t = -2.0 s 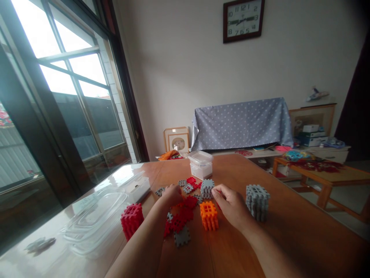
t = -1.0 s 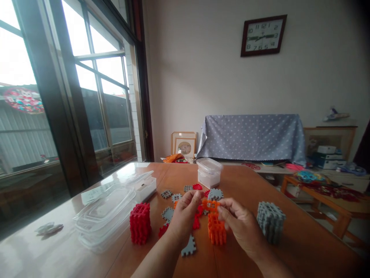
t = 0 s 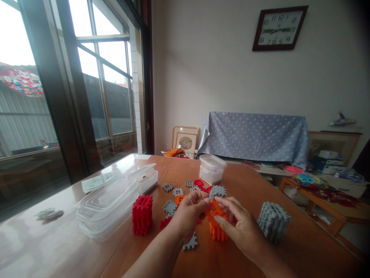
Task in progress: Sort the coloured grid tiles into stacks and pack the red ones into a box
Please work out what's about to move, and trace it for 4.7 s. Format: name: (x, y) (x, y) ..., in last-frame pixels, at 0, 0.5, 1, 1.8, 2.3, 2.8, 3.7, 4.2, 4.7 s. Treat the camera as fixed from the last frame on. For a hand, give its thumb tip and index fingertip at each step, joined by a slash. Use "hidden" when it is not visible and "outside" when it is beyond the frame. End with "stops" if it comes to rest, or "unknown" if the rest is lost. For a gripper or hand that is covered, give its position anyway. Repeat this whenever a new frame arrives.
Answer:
orange grid tile: (216, 205) (220, 206) (222, 212) (222, 212) (222, 212) (222, 212) hidden hidden hidden
orange grid tile: (180, 199) (180, 199) (180, 199) (180, 199) (185, 200) (186, 198) (217, 205) (221, 209) (221, 209)
left hand: (210, 200)/(208, 199) (212, 205)/(207, 201) (197, 192)/(195, 193) (190, 190)/(187, 191) (183, 199)/(181, 194) (182, 202)/(182, 193) (213, 205)/(211, 203) (208, 203)/(206, 204) (202, 193)/(207, 195)
right hand: (218, 215)/(214, 200) (219, 225)/(214, 199) (226, 221)/(222, 202) (221, 225)/(218, 202) (224, 209)/(222, 196) (226, 206)/(222, 198) (225, 220)/(219, 197) (228, 218)/(224, 200) (245, 192)/(232, 193)

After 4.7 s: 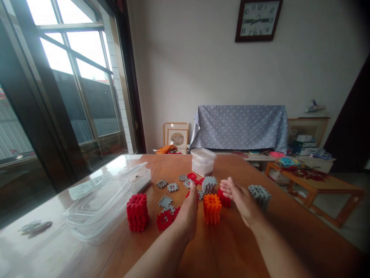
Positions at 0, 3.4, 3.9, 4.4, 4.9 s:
left hand: (193, 185)/(199, 186) (205, 243)/(206, 220) (200, 247)/(206, 235) (208, 235)/(202, 206) (215, 230)/(212, 201)
right hand: (231, 179)/(221, 182) (240, 223)/(232, 215) (237, 223)/(230, 217) (239, 224)/(231, 222) (245, 227)/(236, 231)

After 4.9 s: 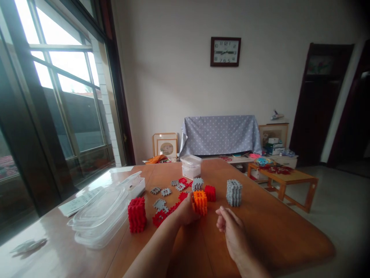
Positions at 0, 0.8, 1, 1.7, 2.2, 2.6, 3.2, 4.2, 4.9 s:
stack of orange grid tiles: (200, 203) (207, 204) (212, 204) (230, 205) (230, 205) (231, 204) (230, 206) stops
left hand: (203, 216)/(200, 196) (208, 217)/(205, 201) (213, 217)/(211, 201) (233, 218)/(230, 204) (233, 220)/(229, 202) (208, 221)/(211, 208) (183, 213)/(182, 204) (184, 217)/(180, 199) (185, 218)/(182, 208)
right hand: (223, 208)/(218, 214) (230, 209)/(224, 212) (234, 211)/(229, 211) (256, 204)/(245, 204) (256, 207)/(248, 204) (227, 211)/(224, 207) (176, 188)/(175, 189) (162, 188)/(167, 194) (181, 193)/(178, 193)

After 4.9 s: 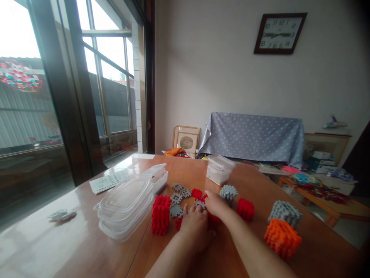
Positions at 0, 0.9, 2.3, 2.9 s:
loose red and grey grid tiles: (194, 205) (192, 204) (194, 218) (194, 218)
left hand: (217, 235)/(210, 218) (215, 230)/(208, 220) (205, 201)/(203, 196) (204, 198)/(199, 194)
right hand: (207, 197)/(203, 196) (209, 204)/(204, 190) (216, 192)/(213, 196) (212, 204)/(212, 189)

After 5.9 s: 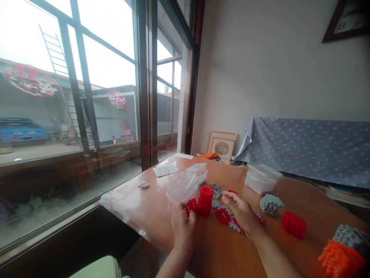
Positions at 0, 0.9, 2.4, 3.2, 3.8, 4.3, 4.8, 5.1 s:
red grid tile: (191, 205) (192, 208) hidden (238, 197) (237, 195) (237, 192) (236, 192) (235, 193)
right hand: (225, 198)/(222, 194) (230, 198)/(228, 194) (243, 189)/(240, 194) (248, 188)/(245, 194) (249, 190)/(246, 193) (252, 191)/(247, 190) (256, 189)/(252, 188) (256, 189)/(253, 188)

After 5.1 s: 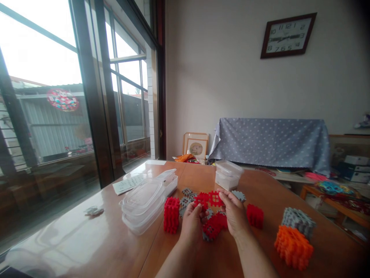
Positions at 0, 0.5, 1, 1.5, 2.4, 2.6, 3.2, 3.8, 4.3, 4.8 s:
red grid tile: (201, 201) (201, 205) (201, 208) (196, 205) (200, 211) (201, 210) (201, 213) (191, 237) (184, 239) (183, 239)
red grid tile: (216, 198) (212, 208) (207, 207) (204, 200) (202, 200) (202, 200) (203, 209) (194, 241) (187, 244) (186, 244)
left hand: (203, 203)/(198, 206) (207, 206)/(202, 208) (211, 210)/(206, 207) (204, 206)/(198, 203) (203, 207)/(202, 207) (202, 208)/(199, 209) (201, 207)/(201, 206) (194, 230)/(193, 235) (185, 254)/(185, 245) (184, 254)/(183, 244)
right hand: (220, 193)/(218, 191) (213, 197)/(213, 194) (212, 198)/(214, 192) (206, 204)/(209, 195) (205, 208)/(205, 194) (206, 208)/(206, 194) (207, 205)/(208, 192) (202, 207)/(205, 190) (181, 205)/(181, 187) (179, 207)/(178, 189)

